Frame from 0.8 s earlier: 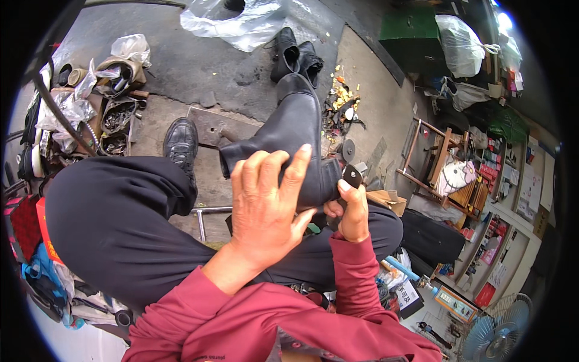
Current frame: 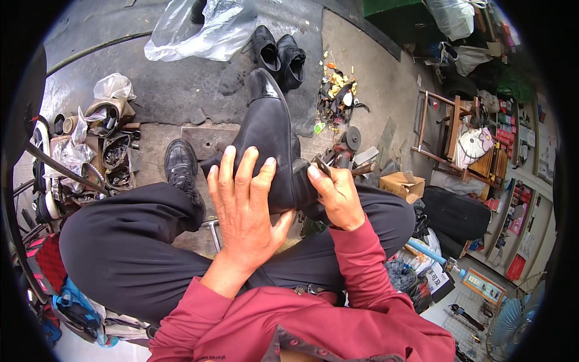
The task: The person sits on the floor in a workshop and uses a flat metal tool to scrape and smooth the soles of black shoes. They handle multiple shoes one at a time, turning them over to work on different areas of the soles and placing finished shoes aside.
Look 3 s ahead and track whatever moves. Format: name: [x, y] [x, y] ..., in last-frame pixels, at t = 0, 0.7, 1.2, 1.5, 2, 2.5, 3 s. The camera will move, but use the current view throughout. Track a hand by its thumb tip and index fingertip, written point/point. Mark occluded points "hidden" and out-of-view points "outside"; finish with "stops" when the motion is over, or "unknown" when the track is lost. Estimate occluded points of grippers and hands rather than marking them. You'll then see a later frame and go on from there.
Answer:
black leather ankle boot: [269, 143] [266, 142] [265, 144] [266, 146] [267, 150] [275, 148] [243, 146]
flat metal scraping blade: [322, 169] [319, 165] [324, 174] [324, 178] [331, 179] [345, 180] [362, 177]
left hand: [281, 208]/[273, 160] [279, 210]/[274, 160] [279, 208]/[272, 158] [278, 207]/[270, 158] [279, 205]/[268, 155] [285, 197]/[271, 142] [193, 137]/[215, 124]
right hand: [312, 170]/[306, 183] [311, 160]/[301, 186] [312, 183]/[293, 167] [317, 186]/[294, 167] [316, 187]/[297, 166] [334, 188]/[304, 156] [350, 170]/[329, 149]

